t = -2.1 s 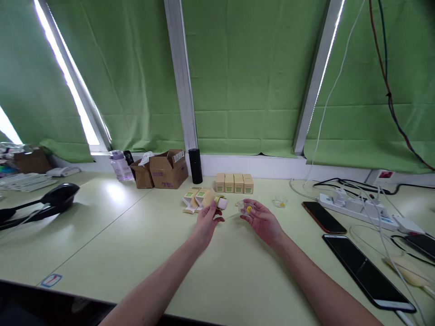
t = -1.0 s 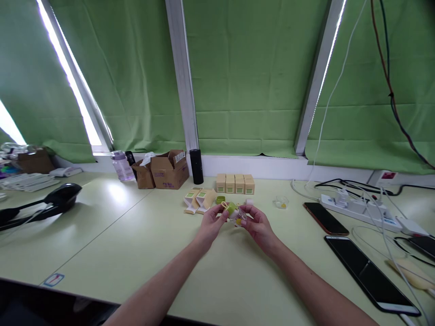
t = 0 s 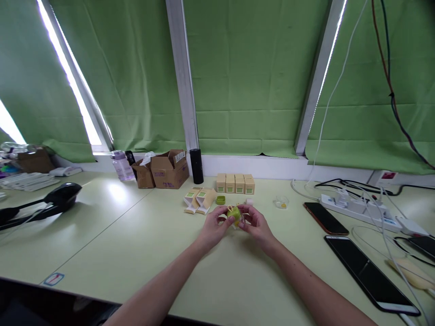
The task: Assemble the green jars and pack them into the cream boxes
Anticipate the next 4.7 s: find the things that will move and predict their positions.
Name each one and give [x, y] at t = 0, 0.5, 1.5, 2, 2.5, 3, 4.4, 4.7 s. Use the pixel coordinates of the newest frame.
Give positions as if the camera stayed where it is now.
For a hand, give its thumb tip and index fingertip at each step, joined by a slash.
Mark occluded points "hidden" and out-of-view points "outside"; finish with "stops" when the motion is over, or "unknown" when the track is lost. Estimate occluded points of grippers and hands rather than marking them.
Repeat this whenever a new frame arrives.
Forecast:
green jar lid: [234, 213] [233, 213] [237, 211] [242, 209] [237, 212] [233, 215] [232, 221] [232, 221]
clear jar body: [237, 219] [235, 220] [237, 216] [243, 214] [240, 217] [237, 215] [231, 228] [231, 228]
left hand: [235, 216]/[236, 211] [234, 215]/[233, 207] [235, 222]/[233, 208] [234, 219]/[230, 207] [236, 219]/[232, 206] [233, 222]/[231, 207] [211, 208]/[210, 204] [211, 208]/[211, 205]
right hand: [237, 223]/[238, 210] [235, 223]/[237, 209] [241, 216]/[241, 207] [249, 211]/[243, 204] [246, 216]/[246, 202] [248, 212]/[249, 201] [248, 212]/[248, 204] [247, 213]/[248, 205]

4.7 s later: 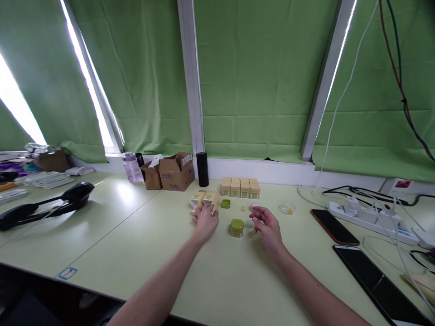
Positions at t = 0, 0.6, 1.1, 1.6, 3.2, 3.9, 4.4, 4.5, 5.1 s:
cream box with green label: [211, 199] [238, 188] [255, 202] [243, 222] hidden [241, 210] stops
left hand: [217, 211]/[216, 208] [234, 220]/[239, 205] [238, 232]/[246, 226] [231, 223]/[231, 207] unknown
right hand: [252, 217]/[253, 209] [249, 212]/[251, 207] [254, 210]/[257, 203] [250, 227]/[246, 210] [253, 227]/[247, 209] [251, 225]/[245, 208] [248, 222]/[244, 208] stops

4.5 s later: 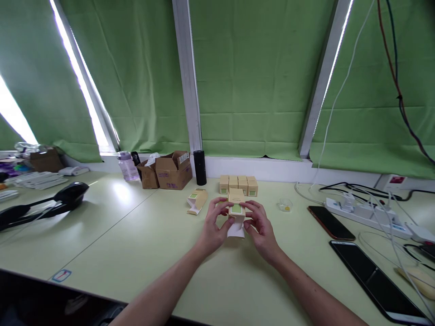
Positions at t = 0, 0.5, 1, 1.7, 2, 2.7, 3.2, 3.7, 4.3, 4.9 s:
left hand: [232, 217]/[233, 206] [231, 216]/[233, 206] [233, 217]/[234, 208] [234, 218]/[235, 207] [235, 226]/[236, 203] [236, 226]/[233, 203] [232, 221]/[229, 204] [232, 220]/[229, 206] stops

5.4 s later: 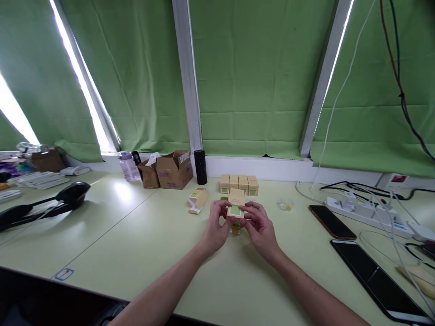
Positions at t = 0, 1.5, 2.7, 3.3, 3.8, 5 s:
green jar lid: [236, 225] [236, 225] [249, 217] [249, 217] [249, 216] [249, 203]
clear jar body: [235, 231] [235, 231] [248, 224] [249, 224] [248, 223] [244, 206]
cream box with green label: [236, 208] [225, 202] [235, 223] [235, 224] [234, 226] [239, 231]
left hand: [233, 215]/[230, 207] [230, 213]/[218, 197] [232, 228]/[229, 207] [229, 214]/[234, 210] [224, 216]/[228, 203] [226, 226]/[234, 207]
right hand: [244, 218]/[240, 209] [240, 235]/[236, 209] [254, 225]/[249, 212] [254, 223]/[250, 209] [254, 223]/[250, 210] [251, 212]/[252, 197]

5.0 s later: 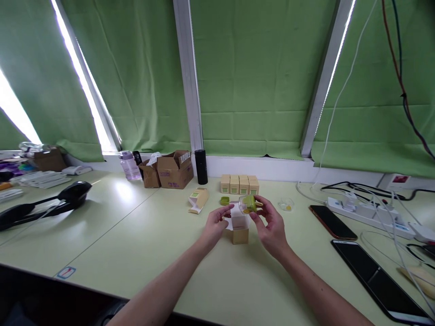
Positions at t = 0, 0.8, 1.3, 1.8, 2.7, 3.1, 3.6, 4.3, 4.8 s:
green jar lid: [249, 203] [244, 215] [240, 221] [239, 224] stops
clear jar body: [245, 206] [242, 220] [239, 227] hidden hidden hidden hidden hidden hidden
left hand: [227, 226]/[234, 206] [226, 227]/[234, 207] [226, 227]/[234, 207] [226, 226]/[234, 207] [228, 226]/[235, 207] [227, 225]/[236, 207] [226, 221]/[235, 208] [234, 222]/[235, 208] [238, 222]/[234, 210]
right hand: [252, 211]/[253, 197] [248, 224]/[245, 213] [246, 230]/[243, 222] [245, 220]/[242, 222] [243, 223]/[239, 227] [245, 220]/[240, 223] [255, 211]/[250, 209] [252, 215]/[250, 208] [252, 215]/[250, 208]

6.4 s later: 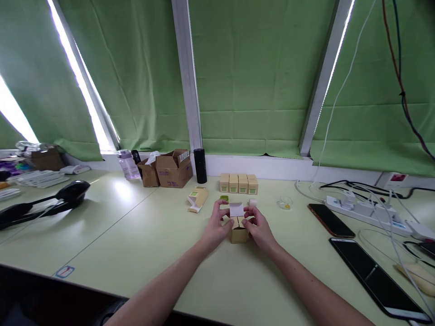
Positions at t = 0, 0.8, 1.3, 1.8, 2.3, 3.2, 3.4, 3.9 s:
left hand: [235, 222]/[229, 206] [234, 222]/[234, 217] [232, 222]/[233, 219] [235, 224]/[236, 225] [234, 226]/[235, 228] [235, 222]/[235, 229] [232, 217]/[234, 218] [228, 215]/[232, 212]
right hand: [242, 220]/[243, 212] [243, 218]/[243, 212] [245, 222]/[244, 221] [246, 227]/[244, 227] [245, 228]/[245, 230] [246, 233]/[245, 234] [248, 233]/[241, 223] [254, 221]/[248, 209]

